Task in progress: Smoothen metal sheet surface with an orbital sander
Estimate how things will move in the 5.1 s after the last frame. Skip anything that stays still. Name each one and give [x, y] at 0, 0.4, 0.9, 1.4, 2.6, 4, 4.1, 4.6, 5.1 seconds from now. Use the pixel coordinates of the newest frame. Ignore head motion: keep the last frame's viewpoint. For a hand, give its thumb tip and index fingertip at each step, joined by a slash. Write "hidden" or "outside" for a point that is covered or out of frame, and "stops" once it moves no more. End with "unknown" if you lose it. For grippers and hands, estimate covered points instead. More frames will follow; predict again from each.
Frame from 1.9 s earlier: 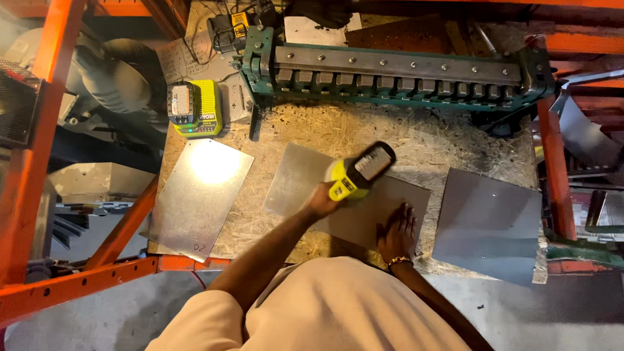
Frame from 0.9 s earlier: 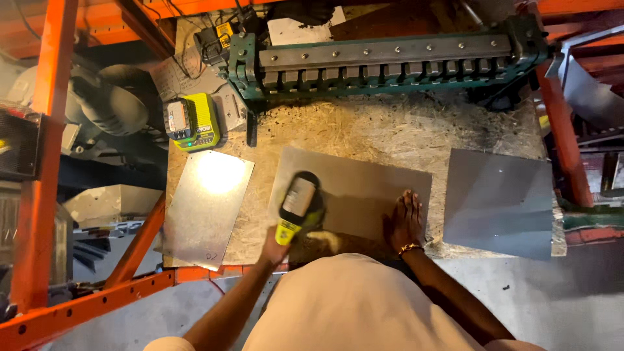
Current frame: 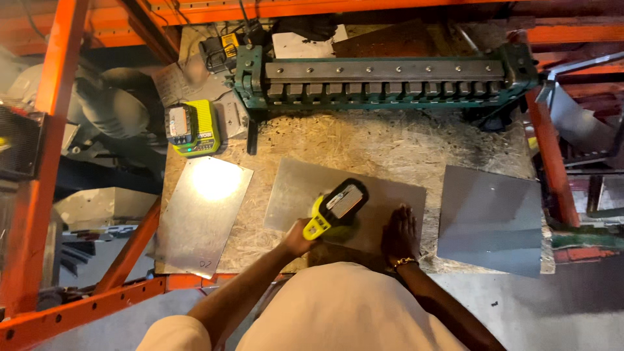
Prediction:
yellow-green cordless orbital sander: [336, 209] [290, 212] [328, 193] [364, 202] [333, 192] [367, 208] [370, 206] [394, 206] [361, 182]
left hand: [324, 238]/[323, 230] [284, 245]/[284, 242] [320, 223]/[318, 220] [354, 229]/[350, 226] [329, 221]/[326, 218] [355, 236]/[358, 228] [358, 235]/[362, 227] [382, 226]/[376, 220] [357, 209]/[354, 205]
right hand: [383, 227]/[396, 209] [384, 228]/[395, 210] [383, 226]/[395, 209] [378, 245]/[395, 207] [378, 241]/[393, 206] [381, 250]/[399, 203] [381, 250]/[398, 203] [377, 247]/[401, 204] [389, 249]/[397, 202]

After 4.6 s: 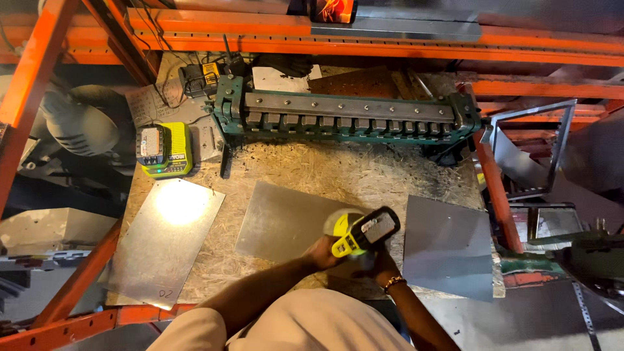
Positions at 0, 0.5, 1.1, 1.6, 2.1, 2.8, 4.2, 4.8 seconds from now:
yellow-green cordless orbital sander: [363, 233] [332, 210] [264, 233] [308, 207] [346, 241] [380, 224] [261, 195] [333, 222]
left hand: [352, 253]/[346, 247] [328, 236]/[326, 232] [266, 263]/[265, 263] [306, 234]/[302, 233] [334, 268]/[334, 263] [368, 247]/[364, 242] [263, 225]/[263, 221] [324, 250]/[327, 239]
right hand: [346, 275]/[369, 232] [358, 276]/[365, 230] [351, 274]/[365, 229] [365, 249]/[366, 229] [375, 247]/[374, 239] [369, 276]/[385, 247] [350, 259]/[379, 244] [350, 270]/[378, 239]

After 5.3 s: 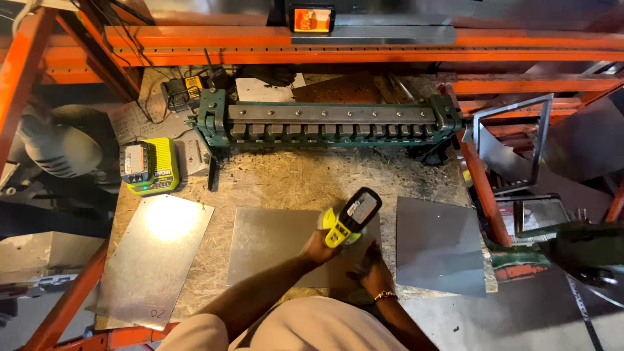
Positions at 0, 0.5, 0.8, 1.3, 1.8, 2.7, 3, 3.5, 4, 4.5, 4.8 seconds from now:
yellow-green cordless orbital sander: [351, 218] [319, 215] [297, 247] [257, 236] [285, 204] [360, 253] [349, 209] [282, 222] [245, 248] [273, 218] [300, 234]
left hand: [343, 245]/[343, 239] [317, 243]/[317, 237] [292, 279]/[288, 280] [262, 265]/[260, 269] [286, 233]/[285, 230] [346, 271]/[344, 267] [345, 235]/[344, 220] [285, 254]/[283, 249] [248, 284]/[246, 283] [275, 249]/[273, 246] [298, 264]/[296, 259]
right hand: [345, 276]/[373, 240] [349, 275]/[368, 253] [346, 274]/[365, 251] [348, 270]/[370, 240] [346, 271]/[371, 242] [370, 261]/[371, 245] [359, 268]/[372, 241] [353, 266]/[371, 241] [339, 271]/[372, 242] stops

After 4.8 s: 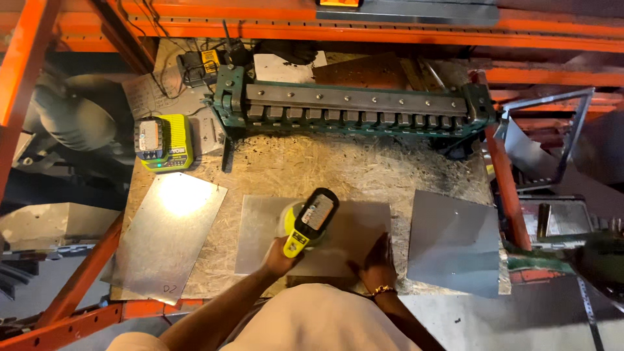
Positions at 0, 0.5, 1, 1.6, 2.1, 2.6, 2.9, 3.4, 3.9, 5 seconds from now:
yellow-green cordless orbital sander: [310, 222] [349, 233] [365, 218] [304, 215] [248, 224] [284, 215] [299, 229] [327, 249] [345, 216] [284, 257]
rectangular brushed metal sheet: [313, 237] [313, 237] [312, 235] [312, 236] [316, 235] [315, 235] [314, 235] [314, 234] [314, 233] [325, 240]
left hand: [306, 252]/[304, 247] [332, 259]/[335, 255] [352, 241]/[349, 239] [302, 244]/[300, 242] [254, 257]/[251, 256] [283, 245]/[282, 245] [302, 259]/[298, 258] [328, 280]/[325, 275] [346, 243]/[344, 239] [293, 288]/[286, 289]
right hand: [346, 263]/[383, 235] [346, 268]/[384, 235] [351, 267]/[377, 237] [350, 269]/[379, 235] [345, 266]/[378, 235] [346, 268]/[380, 237] [345, 265]/[384, 235] [346, 264]/[382, 237] [355, 261]/[384, 235] [362, 269]/[361, 240]

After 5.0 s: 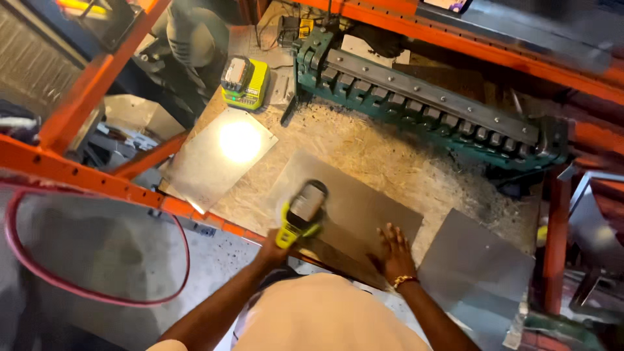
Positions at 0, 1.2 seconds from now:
yellow-green cordless orbital sander: [302, 213] [264, 185]
left hand: [300, 241]/[293, 241] [259, 216]/[256, 215]

